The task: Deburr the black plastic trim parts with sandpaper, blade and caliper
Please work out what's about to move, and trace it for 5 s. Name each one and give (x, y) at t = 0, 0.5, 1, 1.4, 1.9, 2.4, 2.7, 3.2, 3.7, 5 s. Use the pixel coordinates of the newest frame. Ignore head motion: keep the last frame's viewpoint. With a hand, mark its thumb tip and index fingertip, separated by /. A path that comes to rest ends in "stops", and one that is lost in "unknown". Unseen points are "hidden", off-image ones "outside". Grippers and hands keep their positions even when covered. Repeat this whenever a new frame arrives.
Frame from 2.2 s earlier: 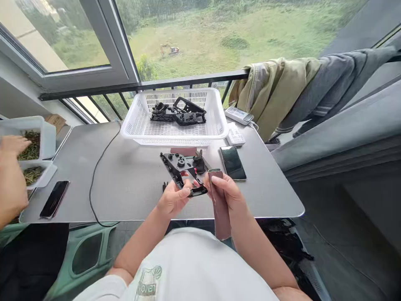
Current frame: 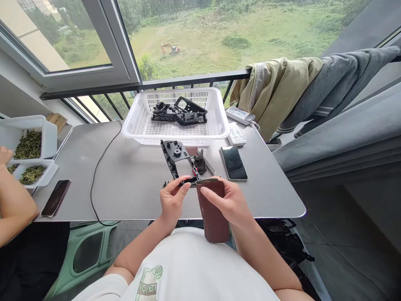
black plastic trim part: (179, 162) (197, 166) (204, 176) (209, 168) (199, 165) (186, 168) (177, 165) (166, 162) (169, 162) (188, 164)
folded brown sandpaper: (214, 211) (220, 205) (229, 201) (235, 193) (225, 192) (206, 198) (206, 199) (206, 203) (209, 203) (215, 207)
left hand: (189, 184)/(188, 178) (196, 184)/(194, 184) (181, 180)/(179, 181) (183, 179)/(183, 178) (186, 179)/(183, 164) (190, 184)/(181, 181) (178, 175)/(176, 178) (183, 184)/(181, 182) (185, 182)/(179, 182) (185, 178)/(179, 173)
right hand: (200, 188)/(202, 191) (213, 173)/(215, 183) (224, 171)/(226, 181) (233, 164)/(235, 177) (225, 162)/(226, 175) (203, 172)/(201, 182) (200, 175)/(201, 179) (193, 186)/(190, 189) (197, 184)/(199, 191) (197, 183)/(199, 185)

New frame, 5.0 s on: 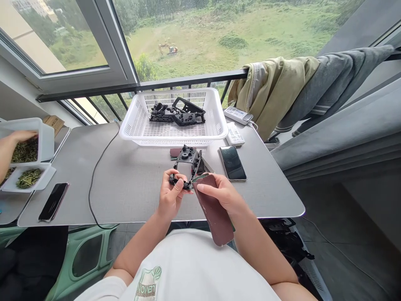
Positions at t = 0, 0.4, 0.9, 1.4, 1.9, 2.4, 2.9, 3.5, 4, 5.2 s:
black plastic trim part: (187, 166) (198, 165) (202, 167) (198, 171) (194, 174) (193, 174) (206, 170) (226, 171) (218, 170) (187, 168)
folded brown sandpaper: (214, 209) (212, 201) (208, 202) (206, 204) (205, 203) (210, 208) (213, 204) (206, 206) (208, 206) (209, 205)
left hand: (183, 180)/(177, 174) (194, 189)/(182, 175) (180, 179)/(181, 179) (172, 176)/(178, 180) (176, 178)/(183, 182) (183, 181)/(181, 180) (187, 180)/(179, 177) (185, 177)/(183, 181) (175, 180)/(178, 184) (185, 188)/(184, 187)
right hand: (195, 185)/(198, 187) (207, 174)/(208, 176) (202, 178)/(204, 181) (195, 185)/(195, 188) (194, 186)/(191, 191) (196, 189)/(196, 193) (209, 181)/(209, 184) (204, 192)/(203, 192) (208, 188)/(207, 187) (198, 185)/(198, 190)

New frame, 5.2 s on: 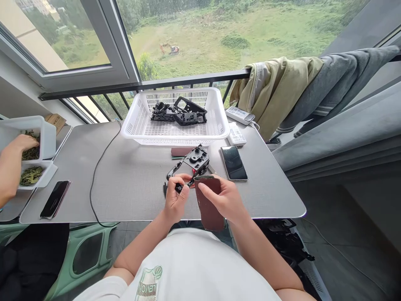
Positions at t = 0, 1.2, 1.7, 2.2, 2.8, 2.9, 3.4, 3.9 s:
black plastic trim part: (188, 167) (190, 170) (191, 172) (189, 170) (188, 171) (189, 171) (193, 170) (196, 170)
folded brown sandpaper: (210, 204) (214, 205) (211, 207) (207, 207) (210, 204) (214, 202) (215, 209) (225, 201)
left hand: (186, 187)/(185, 187) (188, 186)/(183, 187) (179, 178)/(172, 185) (181, 182)/(180, 184) (188, 185)/(178, 187) (188, 184)/(176, 187) (190, 187)/(180, 189) (183, 180)/(168, 178)
right hand: (199, 184)/(199, 189) (202, 185)/(200, 190) (200, 188)/(198, 191) (196, 188)/(194, 192) (201, 185)/(200, 191) (204, 183)/(203, 189) (200, 188)/(198, 193) (221, 178)/(223, 183)

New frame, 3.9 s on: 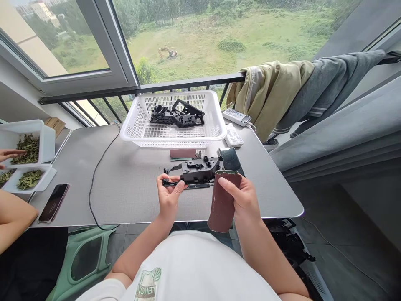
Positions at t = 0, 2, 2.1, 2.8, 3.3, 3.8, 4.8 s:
black plastic trim part: (194, 171) (164, 147) (163, 144) (169, 135) (167, 134) (161, 135) (166, 134)
folded brown sandpaper: (224, 201) (195, 164) (193, 160) (194, 146) (190, 148) (192, 152) (197, 148)
left hand: (182, 181)/(167, 179) (178, 152)/(175, 149) (177, 150)/(177, 147) (174, 139)/(176, 140) (179, 140)/(178, 143) (176, 138)/(180, 138) (171, 139)/(172, 133)
right hand: (219, 179)/(222, 184) (185, 148)/(182, 150) (183, 144)/(180, 147) (189, 128)/(189, 135) (185, 131)/(184, 138) (183, 136)/(184, 144) (195, 124)/(195, 131)

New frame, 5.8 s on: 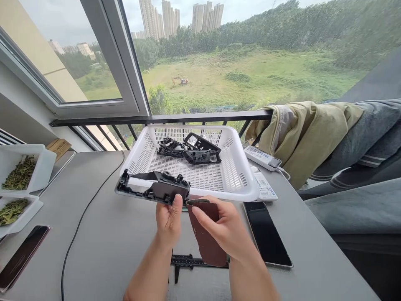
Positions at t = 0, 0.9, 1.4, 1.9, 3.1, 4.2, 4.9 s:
black plastic trim part: (157, 188) (168, 186) (171, 186) (175, 185) (196, 191) (183, 179) (174, 174)
folded brown sandpaper: (207, 232) (215, 232) (218, 238) (216, 236) (248, 244) (227, 234) (209, 227)
left hand: (177, 196)/(174, 181) (179, 195)/(178, 182) (193, 199)/(187, 183) (193, 200)/(188, 194) (188, 197)/(184, 183) (187, 193)/(173, 194) (187, 197)/(174, 198)
right hand: (194, 205)/(193, 213) (201, 198)/(205, 208) (201, 204)/(204, 212) (202, 203)/(199, 209) (237, 197)/(238, 203) (217, 195)/(218, 202) (199, 202)/(199, 210)

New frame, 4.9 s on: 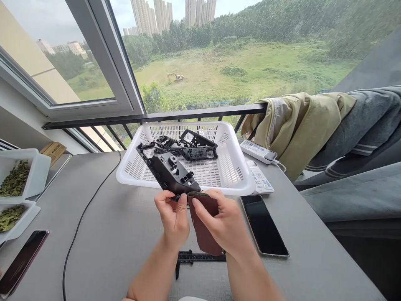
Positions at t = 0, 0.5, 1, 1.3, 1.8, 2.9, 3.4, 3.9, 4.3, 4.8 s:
black plastic trim part: (169, 172) (179, 182) (178, 187) (182, 185) (167, 176) (190, 183) (193, 183) (179, 177) (209, 192) (189, 221)
folded brown sandpaper: (206, 223) (218, 234) (210, 243) (208, 245) (214, 236) (233, 269) (230, 267) (227, 265) (243, 261) (219, 268)
left hand: (183, 195)/(170, 196) (178, 190)/(172, 189) (183, 196)/(170, 194) (183, 195)/(174, 187) (186, 194)/(181, 198) (190, 220)/(176, 206) (190, 218)/(176, 208) (187, 219)/(174, 211) (198, 226)/(186, 190) (186, 233)/(188, 218)
right hand: (195, 199)/(195, 207) (205, 192)/(207, 199) (192, 204)/(197, 210) (191, 207)/(197, 213) (197, 206)/(201, 217) (203, 220)/(205, 222) (210, 218)/(209, 221) (212, 223)/(201, 213) (231, 213)/(225, 213) (204, 231)/(205, 226)

